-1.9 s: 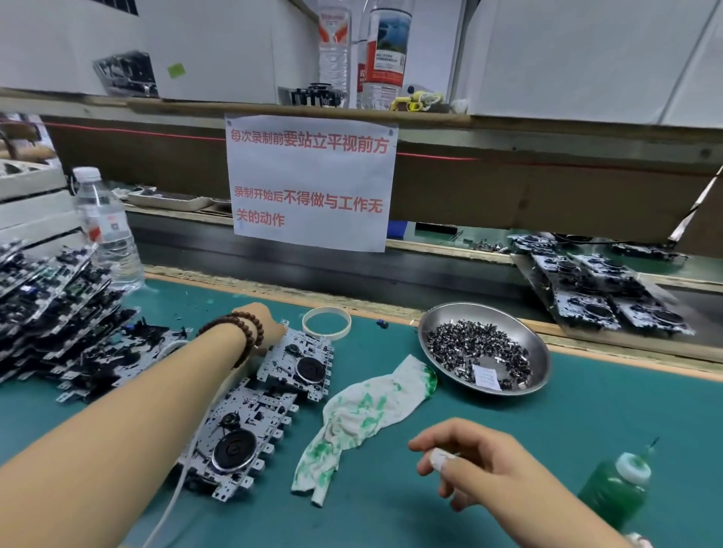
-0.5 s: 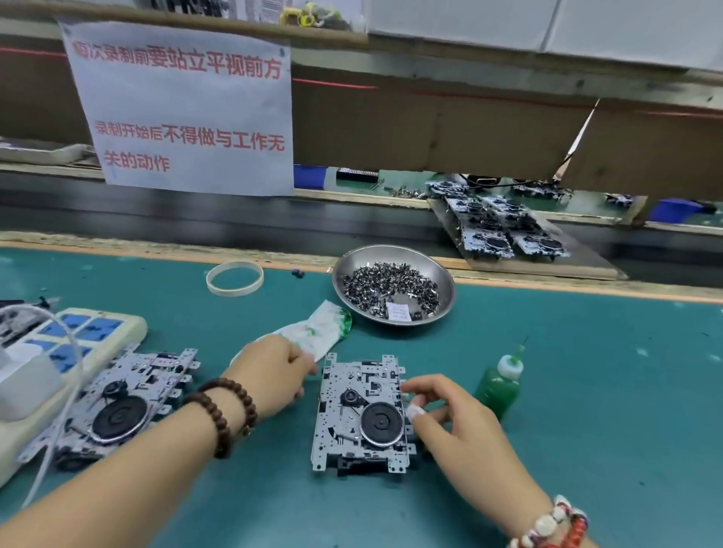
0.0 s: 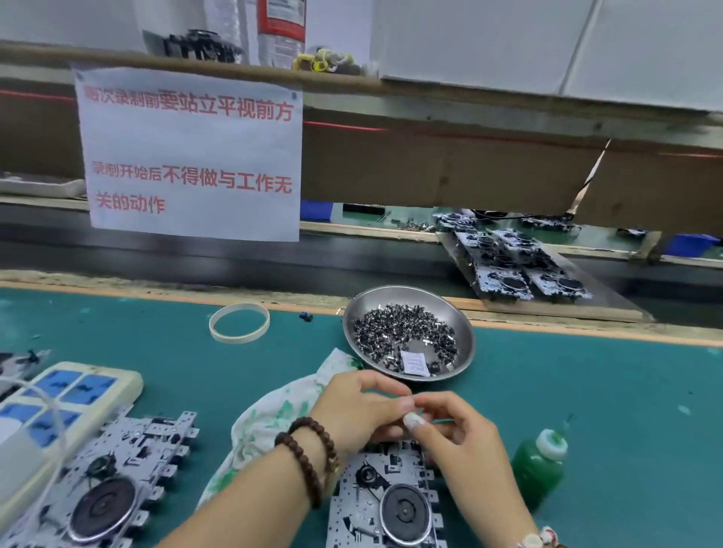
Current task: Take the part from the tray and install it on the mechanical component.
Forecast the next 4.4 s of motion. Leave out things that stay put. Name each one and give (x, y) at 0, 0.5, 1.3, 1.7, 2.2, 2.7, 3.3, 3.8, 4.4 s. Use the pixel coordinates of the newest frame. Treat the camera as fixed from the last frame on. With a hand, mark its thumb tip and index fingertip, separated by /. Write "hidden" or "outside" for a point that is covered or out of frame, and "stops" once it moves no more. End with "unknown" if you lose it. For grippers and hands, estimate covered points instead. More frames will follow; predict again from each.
metal cassette mechanism with black flywheel: (384, 497) (384, 497) (384, 497) (384, 497) (384, 497) (384, 497) (384, 497) (384, 497) (395, 512)
tiny black and metal part: hidden hidden (418, 422) (414, 416) (407, 434) (406, 433) (406, 432) (408, 439) hidden
left hand: (415, 399)/(412, 394) (413, 396)/(413, 396) (418, 410)/(417, 421) (413, 409)/(411, 420) (410, 420)/(410, 425) (410, 417)/(409, 424) (408, 419)/(404, 428) (409, 422)/(403, 432) (408, 432)/(429, 444)
right hand: (400, 419)/(400, 404) (401, 425)/(400, 427) (416, 422)/(419, 423) (413, 423)/(411, 411) (404, 439)/(407, 445) (402, 439)/(402, 438) (402, 435)/(402, 438) (404, 442)/(404, 438) (410, 439)/(413, 425)

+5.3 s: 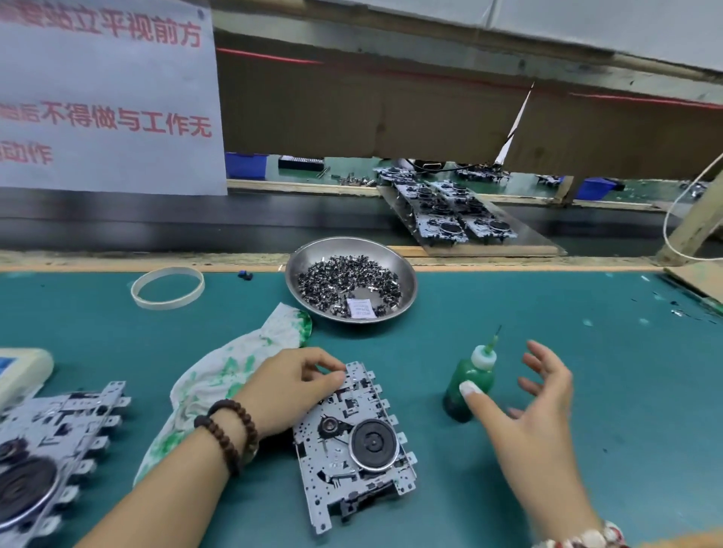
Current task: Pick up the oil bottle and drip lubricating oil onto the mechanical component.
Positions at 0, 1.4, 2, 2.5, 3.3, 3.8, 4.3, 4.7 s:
metal cassette mechanism with black flywheel: (354, 443) (366, 434) stops
green oil bottle with needle tip: (469, 385) (425, 335) (421, 339) stops
right hand: (459, 386)/(512, 343) (430, 332)/(424, 329) stops

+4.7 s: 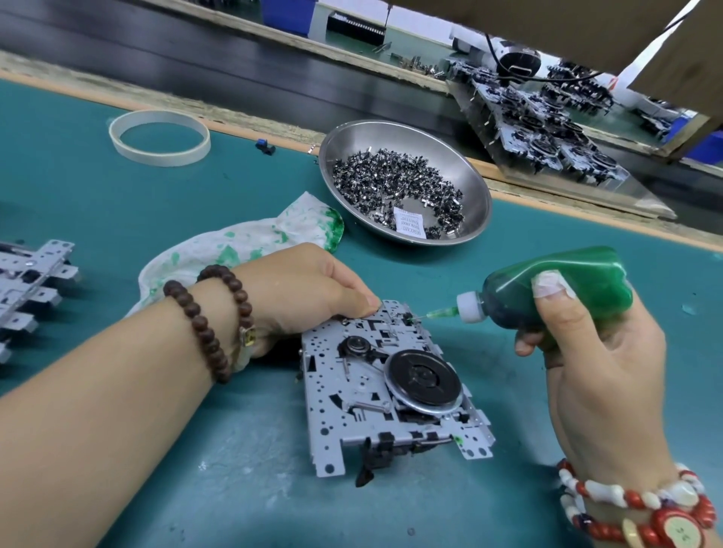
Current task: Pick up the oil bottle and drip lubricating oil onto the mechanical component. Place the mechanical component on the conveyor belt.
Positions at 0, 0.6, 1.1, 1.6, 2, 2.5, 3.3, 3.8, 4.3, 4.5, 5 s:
metal cassette mechanism with black flywheel: (392, 384) (391, 383) (379, 386) (373, 361) (366, 357) (444, 311) (714, 310) (638, 234) (592, 232) (591, 235) (611, 225)
green oil bottle with needle tip: (544, 289) (547, 290) (544, 285) (493, 301) (486, 314) (488, 317) stops
left hand: (378, 310)/(383, 323) (379, 308)/(385, 321) (380, 302)/(390, 310) (378, 283)/(390, 292) (388, 279)/(399, 286) (485, 159)/(513, 170) outside (595, 224)/(582, 214) (580, 231)/(570, 217) (596, 239)/(587, 234) (493, 169)/(535, 161)
right hand: (559, 281)/(531, 276) (542, 282)/(536, 283) (579, 276)/(539, 271) (477, 340)/(467, 278) (448, 354)/(460, 299) outside/(646, 356) outside (682, 254)/(663, 256) (631, 246)/(612, 254) (637, 245)/(622, 261) (594, 271)/(595, 247)

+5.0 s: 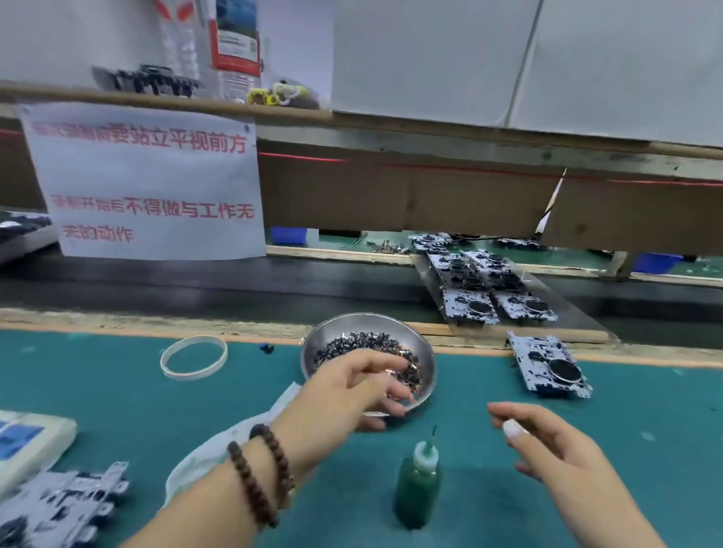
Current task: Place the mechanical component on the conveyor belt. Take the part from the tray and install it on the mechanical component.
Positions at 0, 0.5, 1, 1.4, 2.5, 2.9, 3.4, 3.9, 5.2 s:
metal cassette mechanism with black flywheel: (56, 508) (56, 508) (56, 508) (18, 542) outside outside outside outside outside
tiny black and metal part: hidden hidden hidden hidden (478, 379) (477, 522) (327, 496) (319, 482) (318, 483)
left hand: (389, 374)/(411, 368) (267, 452)/(263, 417) (249, 442)/(253, 405) (133, 458)/(112, 410) (347, 539)/(337, 425) (363, 505)/(322, 458) (303, 469)/(310, 440) (296, 464)/(304, 436) (317, 471)/(313, 485)
right hand: (495, 430)/(480, 414) (397, 395)/(379, 389) (346, 400)/(338, 392) (339, 397)/(335, 396) (483, 380)/(471, 378) (480, 532)/(476, 531) (332, 496)/(321, 503) (322, 478)/(314, 489) (319, 484)/(315, 487)

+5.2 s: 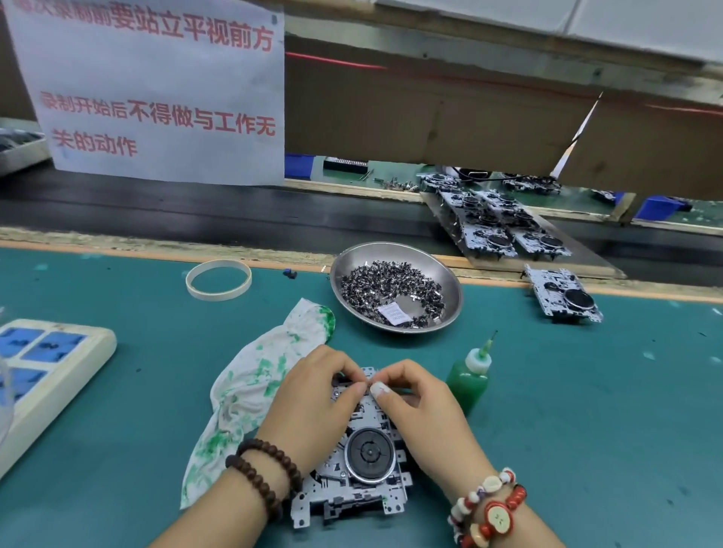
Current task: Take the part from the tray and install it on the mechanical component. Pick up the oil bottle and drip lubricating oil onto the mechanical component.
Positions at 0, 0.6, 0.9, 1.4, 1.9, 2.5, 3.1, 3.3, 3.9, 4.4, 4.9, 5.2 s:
metal cassette mechanism with black flywheel: (354, 450) (354, 450) (354, 450) (354, 450) (354, 450) (354, 450) (417, 431) stops
green oil bottle with needle tip: (468, 381) (468, 381) (468, 381) (468, 381) (468, 381) (486, 387) (515, 343) (520, 339) (494, 351) stops
left hand: (366, 374)/(368, 384) (368, 377)/(370, 385) (365, 381)/(384, 381) (359, 381)/(378, 381) (400, 376)/(419, 377) (399, 347)/(406, 325) (403, 368)/(403, 379) (401, 372)/(404, 384) stops
right hand: (368, 386)/(366, 387) (375, 396)/(369, 385) (376, 387)/(374, 368) (367, 391)/(365, 356) (432, 422)/(422, 396) (455, 395)/(456, 376) (526, 341)/(502, 324) (530, 339)/(509, 332) (499, 343)/(486, 343) (499, 344)/(486, 345) (502, 351)/(496, 347) (502, 351)/(495, 346)

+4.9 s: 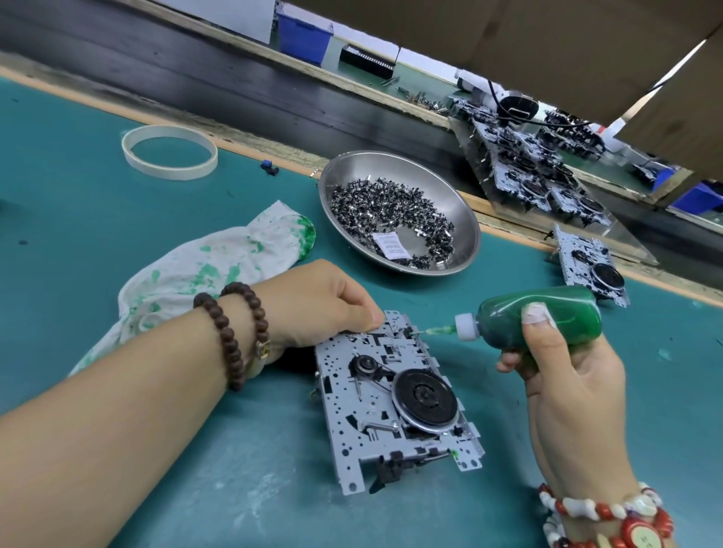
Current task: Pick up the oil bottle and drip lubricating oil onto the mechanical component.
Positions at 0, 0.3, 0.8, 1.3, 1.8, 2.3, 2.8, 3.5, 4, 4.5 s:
green oil bottle with needle tip: (533, 319) (533, 319) (532, 319) (535, 319) (545, 318) (497, 335) (478, 343) (484, 340) (529, 319) (504, 302)
left hand: (383, 321)/(387, 330) (382, 321)/(388, 331) (383, 321)/(387, 330) (383, 322)/(389, 330) (383, 320)/(390, 328) (399, 315)/(401, 325) stops
right hand: (533, 320)/(522, 313) (537, 320)/(522, 311) (537, 317)/(520, 309) (545, 310)/(520, 306) (552, 313)/(531, 309) (508, 320)/(467, 320) (496, 342)/(455, 334) (487, 338)/(452, 322) (565, 302)/(507, 289) (513, 325)/(481, 298)

